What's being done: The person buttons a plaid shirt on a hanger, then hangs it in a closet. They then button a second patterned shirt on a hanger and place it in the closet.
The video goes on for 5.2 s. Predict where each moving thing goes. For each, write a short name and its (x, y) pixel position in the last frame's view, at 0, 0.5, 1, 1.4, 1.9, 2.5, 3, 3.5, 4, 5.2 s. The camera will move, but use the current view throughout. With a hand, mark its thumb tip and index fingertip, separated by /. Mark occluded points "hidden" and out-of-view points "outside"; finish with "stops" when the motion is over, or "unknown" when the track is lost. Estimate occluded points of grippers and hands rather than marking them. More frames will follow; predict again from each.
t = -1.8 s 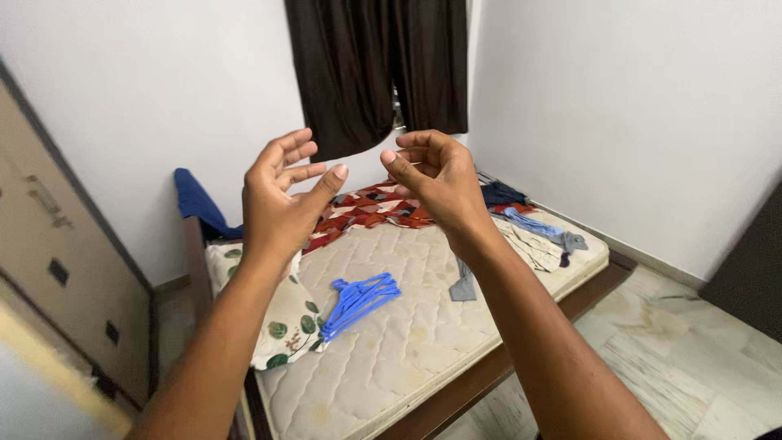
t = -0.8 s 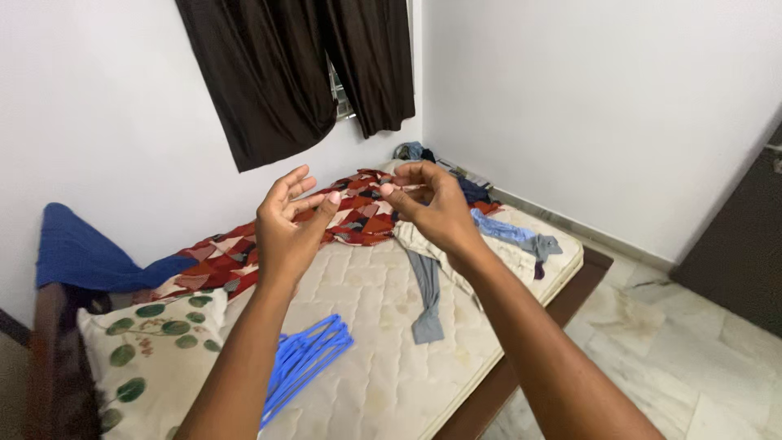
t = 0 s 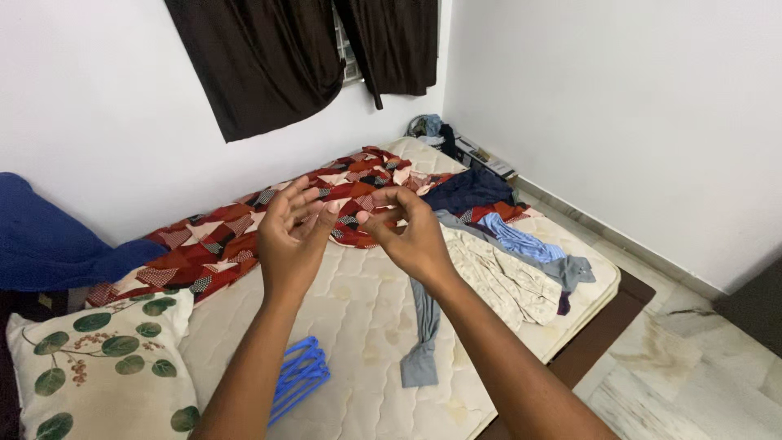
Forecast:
cream patterned shirt: (496, 276) (496, 276) (496, 276) (496, 276) (496, 276) (496, 276) (496, 276) (496, 276) (504, 277) (499, 309)
left hand: (338, 202)/(306, 177) (367, 215)/(338, 199) (397, 260)/(369, 245) (408, 309)/(382, 296) (432, 362)/(400, 342) (443, 335)/(415, 320) (444, 322)/(426, 313) (453, 334)/(434, 321) (452, 333)/(446, 322) (441, 349)/(437, 339)
right hand: (358, 218)/(371, 200) (372, 215)/(380, 199) (404, 251)/(411, 235) (422, 302)/(428, 286) (445, 352)/(451, 333) (455, 327)/(461, 310) (462, 313)/(467, 299) (476, 305)/(481, 289) (488, 308)/(486, 293) (454, 349)/(453, 341)

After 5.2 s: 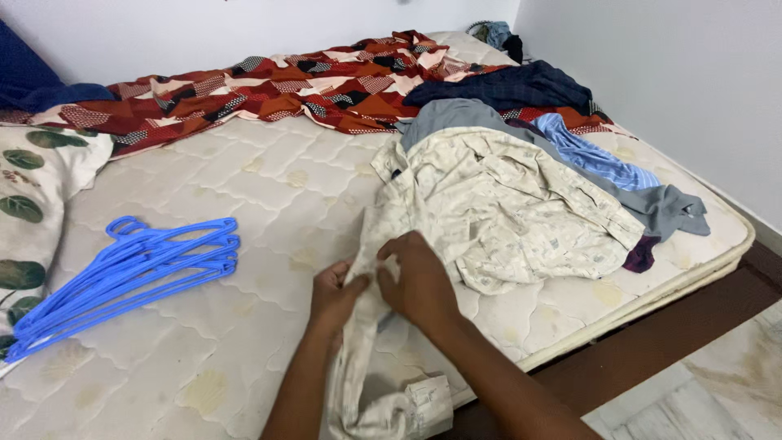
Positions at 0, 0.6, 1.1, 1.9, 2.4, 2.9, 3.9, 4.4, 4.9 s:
cream patterned shirt: (489, 220) (470, 233) (463, 258) (325, 410) (305, 375) (280, 359) (258, 384) outside (69, 431)
left hand: (368, 277)/(369, 261) (380, 345)/(382, 323) (273, 303)/(253, 272) (258, 363)/(234, 312) (91, 334)/(113, 318) outside outside unknown
right hand: (383, 276)/(384, 260) (384, 280)/(395, 242) (317, 307)/(342, 273) (95, 303)/(116, 292) (186, 211)/(176, 194) (178, 107)/(201, 95) outside unknown

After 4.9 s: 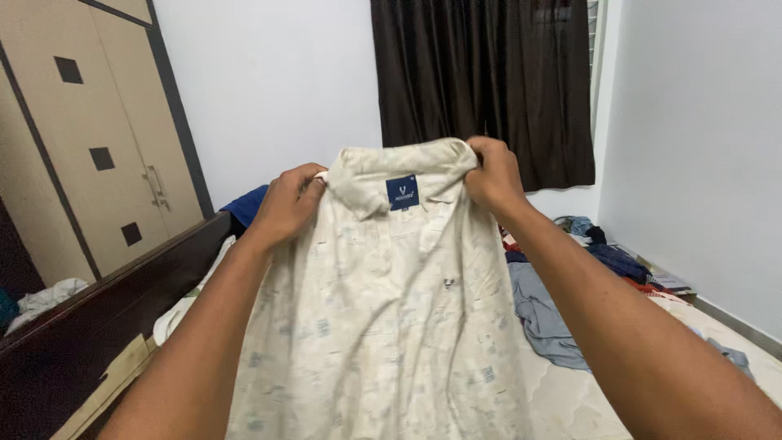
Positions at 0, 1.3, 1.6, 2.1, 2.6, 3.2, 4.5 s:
cream patterned shirt: (391, 306) (393, 321) (391, 354) (403, 392) (412, 404) (411, 408) (398, 394)
left hand: (318, 184)/(329, 186) (327, 218)/(324, 219) (335, 265)/(333, 267) (348, 315)/(348, 318) (355, 330)/(355, 330) (359, 332)/(352, 324) (399, 374)/(392, 373)
right hand: (470, 171)/(455, 161) (453, 202)/(456, 202) (441, 245)/(448, 244) (434, 291)/(442, 290) (435, 323)/(436, 315) (434, 333)/(432, 329) (406, 383)/(408, 381)

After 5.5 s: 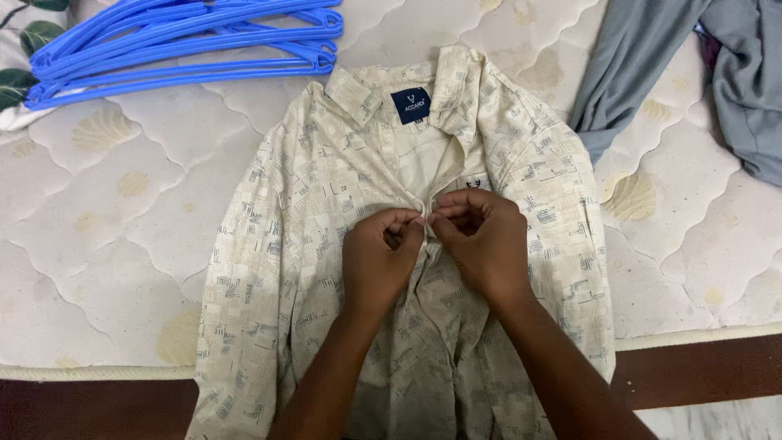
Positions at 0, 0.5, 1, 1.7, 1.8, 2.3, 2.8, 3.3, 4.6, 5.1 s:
cream patterned shirt: (415, 254) (421, 256) (419, 254) (421, 259) (420, 261) (420, 265) (421, 265) (421, 269) (428, 281) (427, 284)
left hand: (420, 223)/(421, 218) (420, 223)/(421, 219) (419, 222)/(419, 219) (416, 224)/(417, 217) (414, 223)/(415, 216) (414, 225)/(417, 218) (417, 224)/(423, 222) (391, 209)/(395, 208) (413, 276)/(403, 267) (425, 272)/(422, 276)
right hand: (435, 220)/(439, 204) (435, 216)/(442, 195) (438, 219)/(459, 186) (441, 220)/(465, 188) (439, 221)/(466, 189) (435, 221)/(468, 192) (437, 219)/(471, 194) (462, 202)/(495, 185) (421, 281)/(437, 266) (443, 284)/(442, 266)

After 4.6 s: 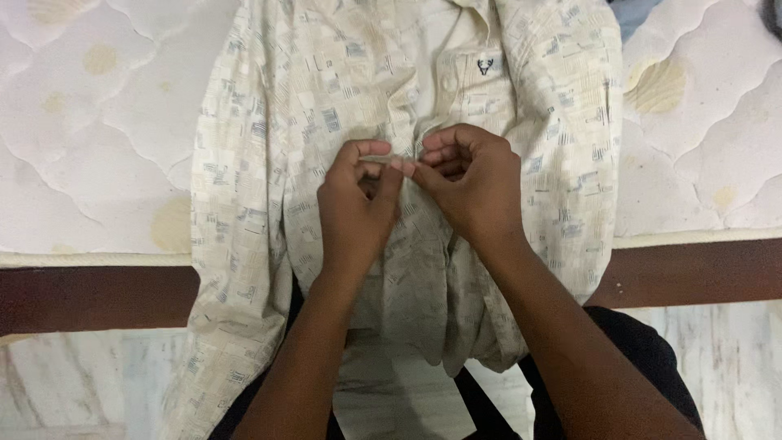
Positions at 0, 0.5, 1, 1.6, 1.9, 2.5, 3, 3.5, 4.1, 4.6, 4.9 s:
cream patterned shirt: (415, 165) (414, 169) (419, 174) (421, 175) (421, 175) (420, 176) (411, 168) (405, 159) (399, 165) (408, 167) (413, 166)
left hand: (399, 158)/(388, 149) (413, 154)/(409, 160) (419, 165)/(419, 167) (416, 160)/(418, 164) (417, 161)/(421, 164) (419, 163)/(424, 167) (386, 145)/(388, 153) (330, 91)/(340, 100) (372, 121)/(351, 128) (405, 157)/(399, 173) (409, 166)/(392, 163)
right hand: (407, 165)/(427, 149) (431, 170)/(433, 150) (431, 162)/(441, 143) (435, 163)/(467, 121) (438, 160)/(471, 120) (437, 159)/(467, 128) (461, 142)/(483, 116) (494, 90)/(506, 89) (411, 145)/(437, 142) (420, 180)/(429, 162) (425, 177)/(439, 147)

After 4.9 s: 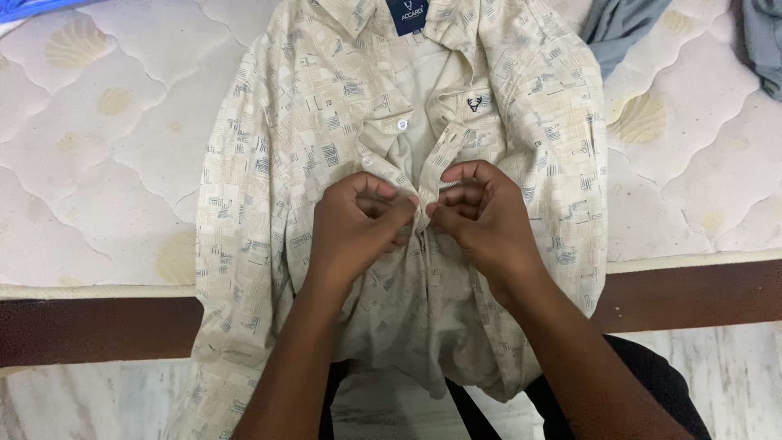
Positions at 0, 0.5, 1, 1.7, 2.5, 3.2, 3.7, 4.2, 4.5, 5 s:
cream patterned shirt: (418, 202) (417, 197) (417, 198) (417, 198) (419, 201) (414, 205) (411, 202) (407, 157) (407, 157) (412, 120)
left hand: (414, 201)/(397, 198) (413, 202)/(396, 189) (412, 201)/(398, 192) (414, 202)/(392, 208) (414, 204)/(387, 210) (373, 195)/(386, 194) (340, 168)/(358, 169) (298, 115)/(306, 114) (264, 49)/(263, 39) outside
right hand: (429, 211)/(442, 181) (422, 211)/(446, 173) (432, 208)/(457, 163) (431, 204)/(463, 165) (431, 202)/(465, 170) (454, 190)/(442, 191) (467, 163)/(458, 152) (521, 105)/(526, 94) (535, 46)/(544, 26) outside

